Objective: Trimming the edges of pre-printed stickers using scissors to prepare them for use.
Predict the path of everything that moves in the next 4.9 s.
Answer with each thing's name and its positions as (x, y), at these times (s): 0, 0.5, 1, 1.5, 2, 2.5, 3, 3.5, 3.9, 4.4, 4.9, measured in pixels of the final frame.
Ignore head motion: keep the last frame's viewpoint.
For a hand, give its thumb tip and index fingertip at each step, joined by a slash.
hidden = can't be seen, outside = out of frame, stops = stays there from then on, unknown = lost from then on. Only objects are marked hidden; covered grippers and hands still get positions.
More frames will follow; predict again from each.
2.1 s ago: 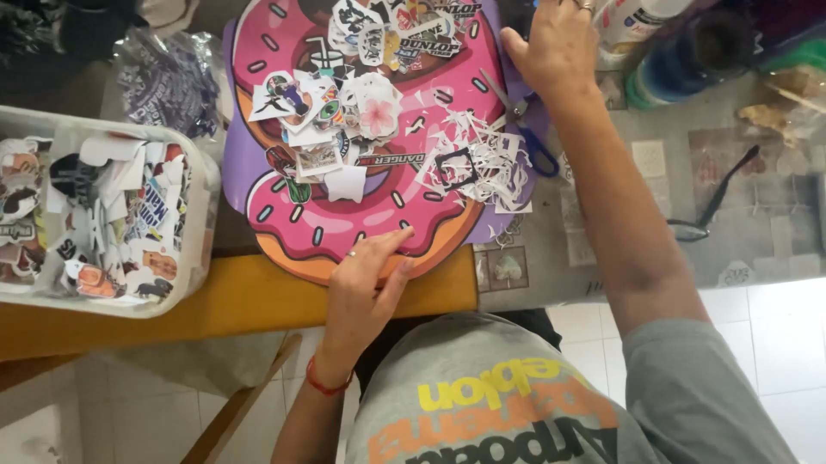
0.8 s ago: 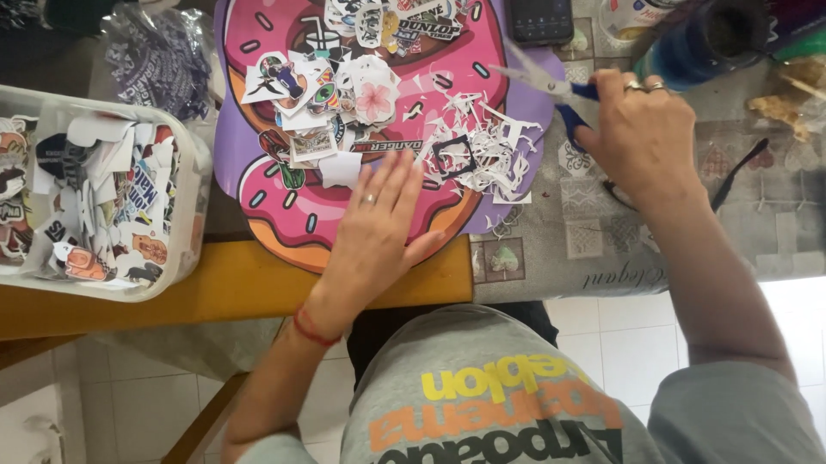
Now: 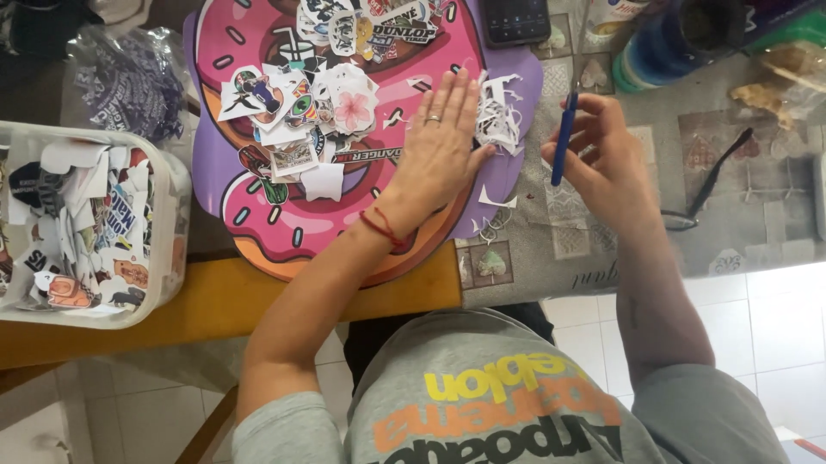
blue-handled scissors: (568, 113) (514, 70) (524, 69) (528, 60) (528, 57) (512, 66) (499, 75) (439, 149) (433, 164) stops
pink flower sticker: (352, 108) (352, 108) (352, 108) (352, 108) (352, 108) (352, 108) (354, 101) (370, 111) (365, 123) stops
pile of white paper trimmings: (496, 119) (460, 123) (454, 131) (464, 123) (476, 113) (470, 106) stops
left hand: (497, 147)/(474, 82) (469, 201)/(446, 132) (369, 197)/(330, 149) (475, 172)/(439, 97) (498, 176)/(471, 110) (359, 127)/(341, 82) (368, 113)/(356, 103) (376, 91)/(387, 101) (365, 113)/(373, 125) stops
right hand: (543, 148)/(563, 110) (496, 129)/(478, 95) (499, 108)/(489, 89) (510, 97)/(491, 81) (510, 93)/(491, 76) (496, 103)/(481, 81) (484, 114)/(469, 91) (431, 193)/(428, 166) (427, 205)/(426, 183) (428, 206)/(427, 186) (431, 206)/(430, 192)

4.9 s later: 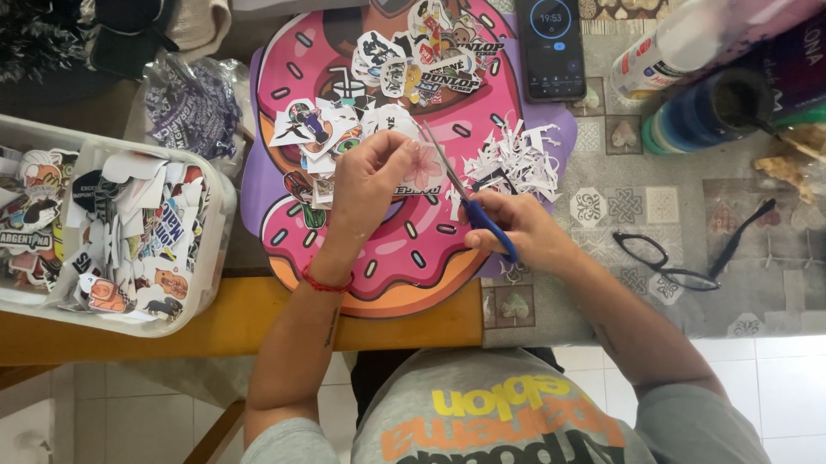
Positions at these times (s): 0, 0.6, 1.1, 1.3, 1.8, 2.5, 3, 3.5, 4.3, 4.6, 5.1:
blue-handled scissors: (467, 201) (480, 189) (480, 187) (483, 188) (496, 190) (535, 152) (504, 170) (477, 191) (497, 170) (478, 204) (479, 230)
pink flower sticker: (421, 165) (453, 169) (448, 168) (446, 167) (448, 173) (493, 183) (472, 173) (444, 156) (423, 202) (422, 214) (422, 214)
left hand: (414, 150)/(420, 161) (437, 159)/(444, 169) (432, 157)/(438, 165) (432, 152)/(439, 161) (437, 158)/(442, 168) (466, 196)/(455, 208) (462, 179)/(463, 195) (430, 163)/(433, 181) (417, 193)/(402, 196) (408, 193)/(401, 174) (414, 209)/(416, 194)
right hand: (460, 242)/(460, 228) (465, 232)/(469, 227) (471, 232)/(478, 228) (475, 235)/(480, 227) (494, 238)/(498, 230) (506, 182)/(507, 180) (476, 204)/(480, 205) (457, 228)/(462, 221) (483, 235)/(508, 182) (500, 256)/(513, 212) (545, 243)/(543, 195)

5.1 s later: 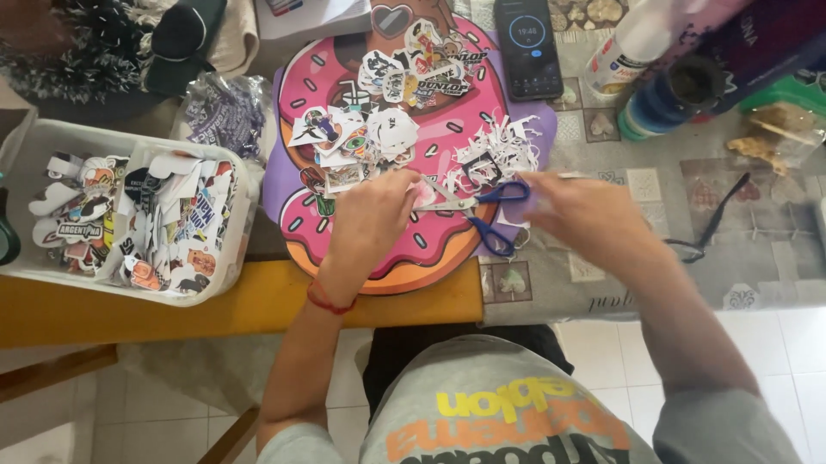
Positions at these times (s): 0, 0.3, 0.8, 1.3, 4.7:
black-framed eyeglasses: (694, 240) (694, 240) (667, 247) (550, 304) hidden
left hand: (414, 195)/(416, 183) (429, 204)/(425, 198) (457, 238)/(456, 227) (481, 360)/(470, 263) (404, 409)/(431, 406)
right hand: (530, 215)/(526, 175) (706, 194)/(734, 226) (707, 239)/(738, 195) (609, 247)/(615, 281) (501, 250)/(496, 194)

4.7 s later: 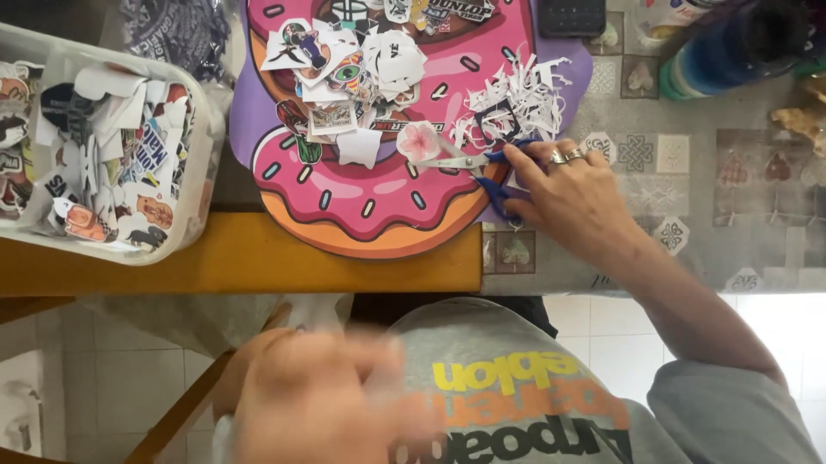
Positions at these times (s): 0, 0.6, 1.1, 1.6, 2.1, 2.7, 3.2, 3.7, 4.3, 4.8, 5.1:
blue-handled scissors: (480, 168) (500, 171) (558, 60) (494, 78) (532, 65) (481, 115) (487, 108) (491, 103) (494, 102) (498, 107) (486, 121)
pink flower sticker: (418, 142) (418, 142) (431, 149) (484, 91) (502, 87) (456, 38) (473, 36) (475, 37) (477, 45) (463, 60) (455, 64)
left hand: (401, 403)/(432, 400) (399, 135)/(406, 110) (415, 161)/(418, 132) (479, 109)/(491, 76) (485, 98)/(488, 102) (428, 52)/(433, 74) (450, 57)/(448, 86) (452, 62)/(449, 97) (455, 69)/(453, 100) (439, 72)/(438, 98) (426, 83)/(427, 99)
right hand: (505, 209)/(507, 144) (541, 183)/(538, 178) (528, 129)/(538, 77) (477, 121)/(496, 79) (484, 111)/(507, 69) (467, 160)/(470, 144) (473, 150)/(472, 133) (472, 146)/(475, 137) (475, 142)/(478, 138) (484, 144)/(488, 135) (483, 169)/(488, 152)

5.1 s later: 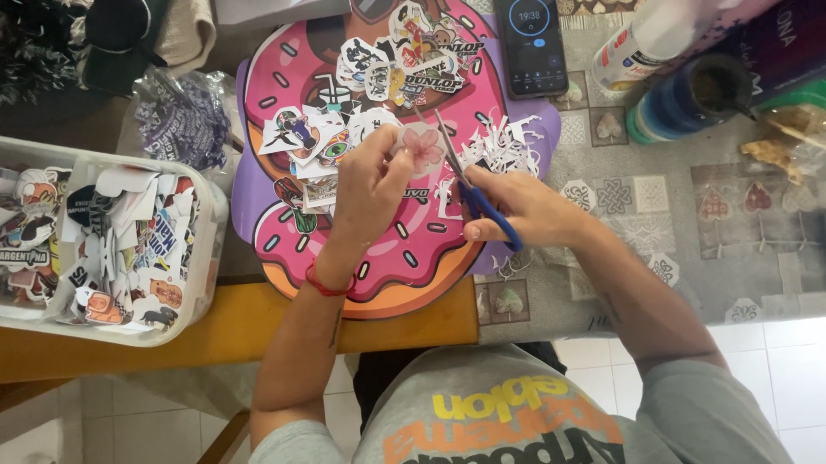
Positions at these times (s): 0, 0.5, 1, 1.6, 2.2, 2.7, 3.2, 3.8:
blue-handled scissors: (463, 180) (461, 176) (463, 176) (466, 168) (490, 147) (467, 164) (456, 184) (460, 180)
pink flower sticker: (421, 147) (422, 147) (419, 146) (435, 148) (460, 179) (427, 164) (418, 161) (431, 162)
left hand: (402, 155)/(405, 168) (405, 153)/(403, 167) (398, 151)/(402, 163) (419, 151)/(419, 173) (449, 182)/(441, 191) (425, 165)/(427, 186) (419, 163)/(413, 182) (426, 163)/(427, 184)
right hand: (463, 228)/(469, 208) (456, 226)/(464, 205) (457, 230)/(467, 209) (454, 217)/(464, 207) (466, 178)/(476, 183) (454, 213)/(459, 204) (448, 232)/(456, 216) (453, 224)/(457, 216)

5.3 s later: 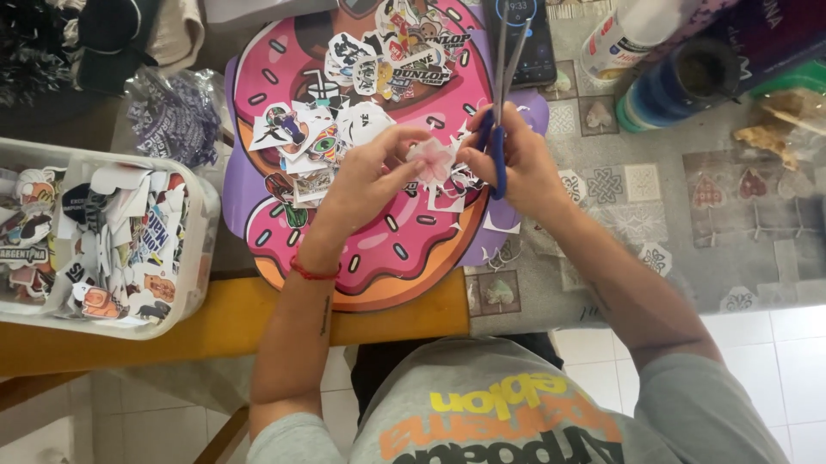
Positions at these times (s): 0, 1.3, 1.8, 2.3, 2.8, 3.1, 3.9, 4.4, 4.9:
pink flower sticker: (432, 161) (365, 60) stops
red DANGER strip sticker: hidden (373, 201) (373, 201) (373, 201) (373, 201) (373, 201) (373, 201) (382, 187) (392, 172)
left hand: (425, 167)/(431, 136) (373, 165)/(369, 131) (392, 135)/(371, 109) (437, 155)/(404, 145) (465, 198)/(433, 146) (460, 214)/(440, 161) (363, 223)/(341, 208) (373, 187)/(380, 188) (401, 168)/(399, 174)

